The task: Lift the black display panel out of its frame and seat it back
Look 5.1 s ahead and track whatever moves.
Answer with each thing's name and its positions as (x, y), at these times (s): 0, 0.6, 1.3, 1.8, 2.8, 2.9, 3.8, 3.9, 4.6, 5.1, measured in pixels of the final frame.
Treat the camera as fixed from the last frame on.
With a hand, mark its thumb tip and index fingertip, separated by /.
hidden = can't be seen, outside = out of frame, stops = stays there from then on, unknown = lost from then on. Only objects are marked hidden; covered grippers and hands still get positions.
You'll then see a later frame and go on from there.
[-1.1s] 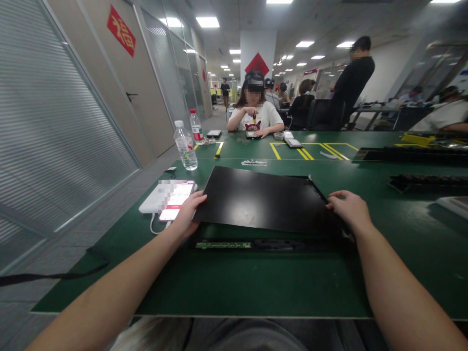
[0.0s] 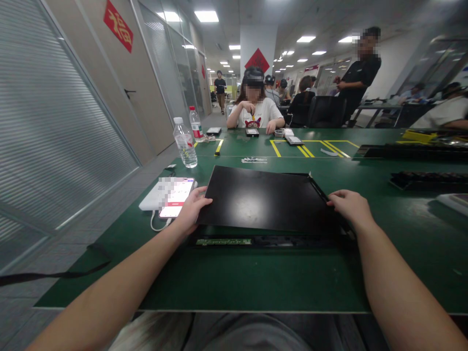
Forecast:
left hand: (214, 200)/(210, 189) (211, 194)/(210, 189) (212, 204)/(213, 204) (211, 206)/(212, 204) (211, 207)/(211, 204) (211, 207)/(211, 203) (219, 229)/(228, 217) (218, 231)/(229, 218) (215, 237)/(229, 222) (210, 239)/(227, 222)

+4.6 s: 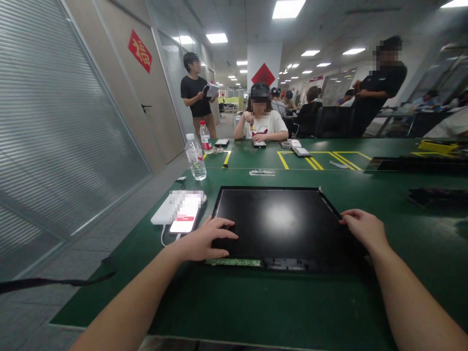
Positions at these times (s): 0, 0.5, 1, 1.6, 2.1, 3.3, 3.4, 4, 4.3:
left hand: (224, 255)/(238, 240) (219, 257)/(236, 240) (219, 257)/(237, 240) (221, 222)/(223, 209) (220, 221)/(222, 208) (215, 215)/(217, 204) (215, 215)/(218, 205) (216, 216)/(221, 207) (214, 219)/(221, 204)

